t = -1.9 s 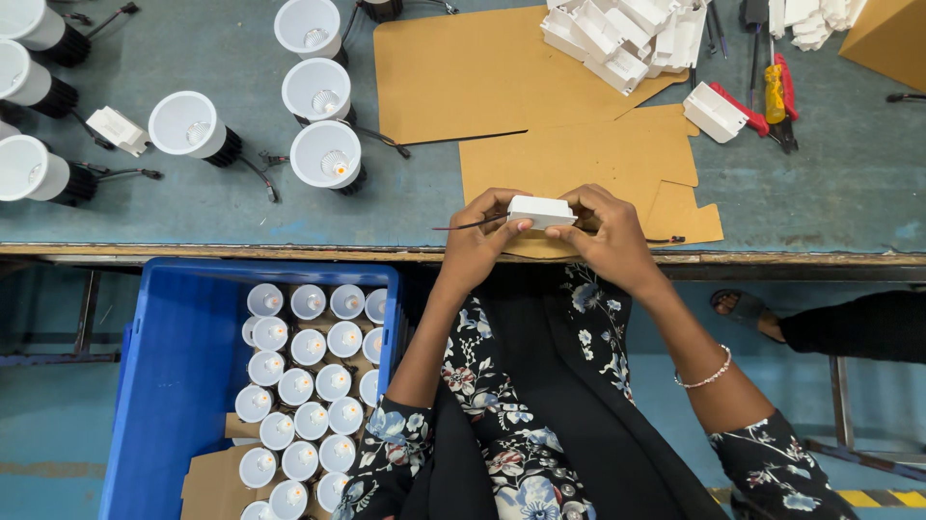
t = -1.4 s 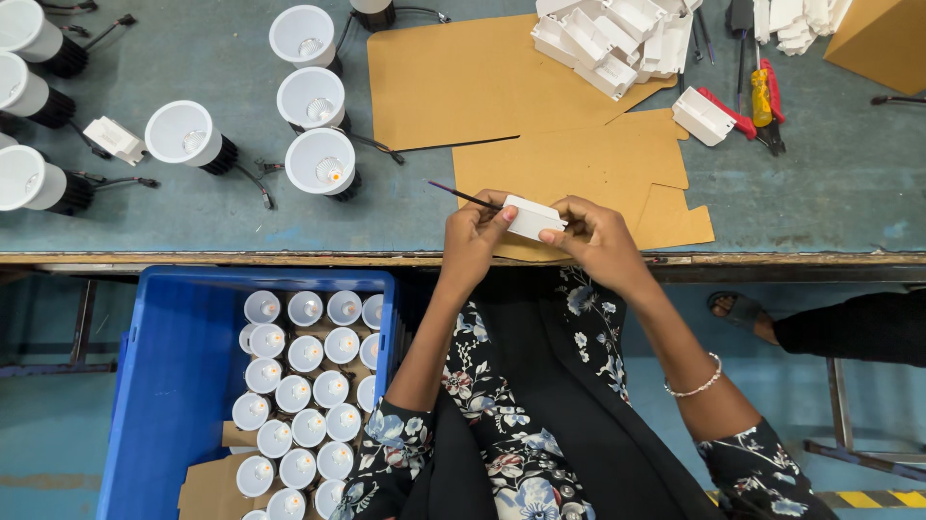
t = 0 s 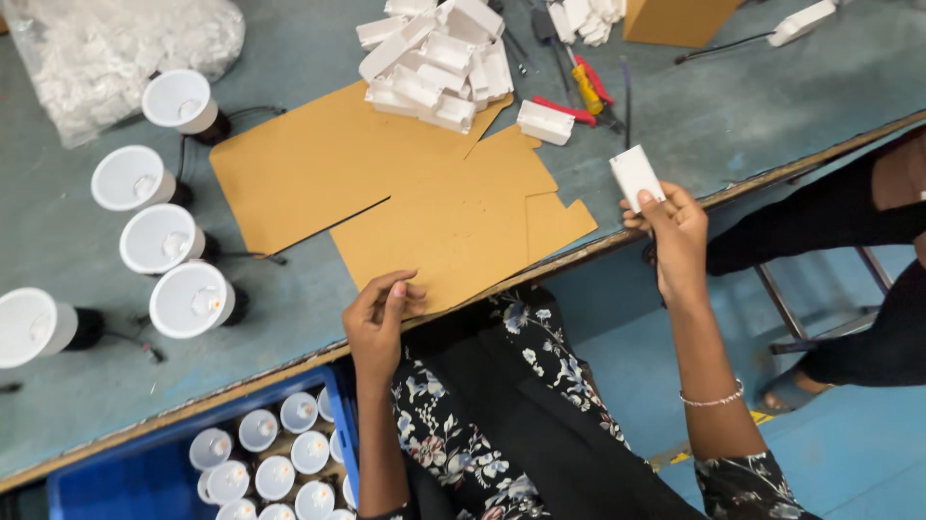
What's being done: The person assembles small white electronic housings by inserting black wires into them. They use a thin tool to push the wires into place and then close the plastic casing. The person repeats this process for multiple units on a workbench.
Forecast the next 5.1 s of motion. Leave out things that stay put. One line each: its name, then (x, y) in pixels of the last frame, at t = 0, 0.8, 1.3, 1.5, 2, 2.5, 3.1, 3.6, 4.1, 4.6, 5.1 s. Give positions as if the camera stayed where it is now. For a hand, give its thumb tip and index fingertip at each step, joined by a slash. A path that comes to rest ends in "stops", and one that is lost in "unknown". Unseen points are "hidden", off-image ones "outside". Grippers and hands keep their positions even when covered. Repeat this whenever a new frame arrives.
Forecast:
closed white housing with wires: (637, 178) (746, 143) (828, 32) (828, 32) (828, 32) (828, 32) (828, 32) hidden hidden hidden hidden
open white housing base: (546, 121) (546, 121) (546, 121) (546, 121) (541, 135) (449, 277) (445, 270) (427, 288) stops
black driver module with wires: (543, 25) (543, 25) (543, 25) (543, 25) (543, 25) (543, 25) (521, 88) (492, 176) (462, 258) (429, 271) (429, 279)
left hand: (402, 285)/(412, 275) (410, 280)/(421, 270) (417, 281)/(427, 272) (419, 284)/(429, 274) (419, 285)/(428, 276) (444, 296)/(424, 259) (428, 289)/(406, 258) (386, 290)/(327, 261) (372, 309)/(367, 305) (354, 301)/(347, 300) (362, 300)/(352, 303)
right hand: (640, 194)/(635, 186) (749, 159)/(762, 164) (787, 103)/(797, 92) (738, 108)/(745, 95) (539, 156)/(543, 123) (491, 183)/(491, 164) outside/(600, 0) (553, 172)/(554, 174) (502, 246)/(498, 247) (483, 273)/(427, 273) (484, 281)/(430, 280)

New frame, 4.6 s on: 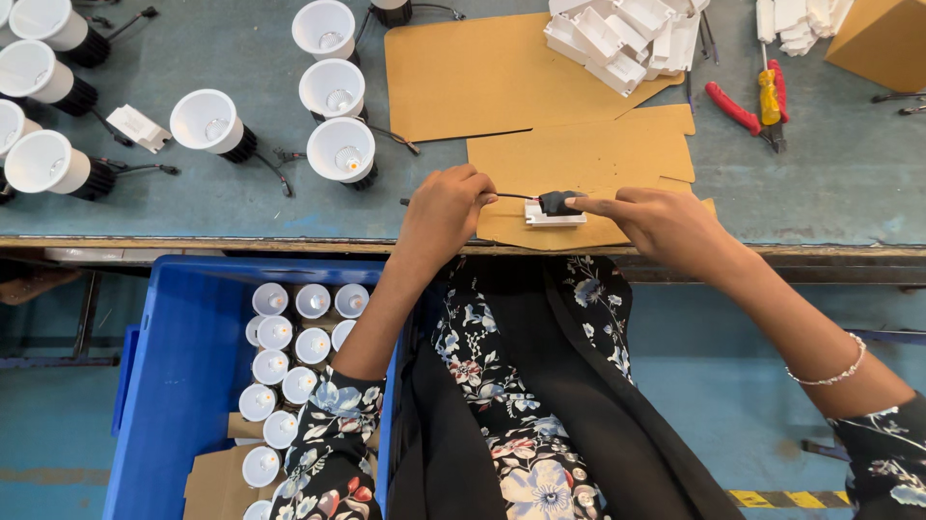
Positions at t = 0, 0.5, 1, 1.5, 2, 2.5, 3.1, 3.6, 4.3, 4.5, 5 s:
left hand: (494, 198)/(486, 196) (499, 201)/(488, 202) (537, 215)/(533, 193) (548, 217)/(539, 209) (536, 237)/(520, 220) (551, 237)/(526, 205) stops
right hand: (621, 217)/(571, 197) (611, 231)/(562, 210) (603, 229)/(559, 210) (594, 218)/(593, 201) (566, 228)/(545, 205) (560, 229)/(544, 214) (556, 225)/(547, 216) (557, 227)/(543, 214) (566, 233)/(548, 215) (564, 230)/(552, 218) (546, 228)/(542, 204)

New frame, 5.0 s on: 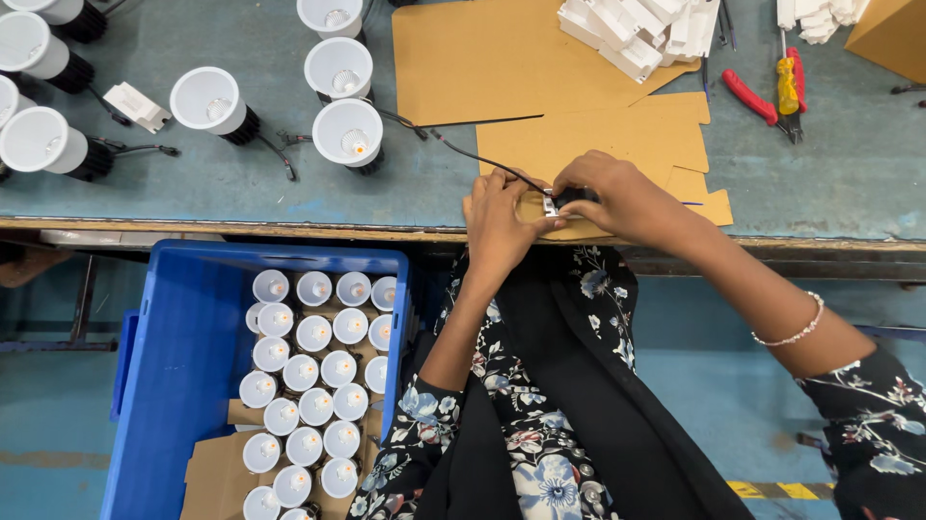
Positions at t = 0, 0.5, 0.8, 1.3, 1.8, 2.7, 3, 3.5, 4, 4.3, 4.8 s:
open white housing base: (570, 205) (574, 201) (578, 207) (582, 209) (586, 205) (577, 204) (578, 203) (583, 198) stops
black driver module with wires: (570, 198) (569, 200) (575, 206) (581, 208) (586, 205) (577, 204) (578, 203) (583, 198) (588, 199) (588, 194) hidden
flat white housing lid: hidden hidden hidden hidden hidden hidden hidden hidden hidden outside (587, 193)
left hand: (565, 225)/(541, 190) (562, 222)/(541, 186) (559, 207)/(549, 200) (571, 208)/(553, 203) (574, 205)/(555, 202) (552, 200)/(535, 180) (538, 197)/(533, 195) (561, 217)/(548, 183) stops
right hand: (564, 215)/(560, 190) (572, 209)/(568, 189) (576, 210)/(564, 191) (582, 213)/(576, 195) (678, 180)/(666, 166) (614, 212)/(613, 188) (595, 227)/(594, 183) (626, 215)/(613, 178) (784, 7)/(801, 12) outside (598, 209)/(583, 179)

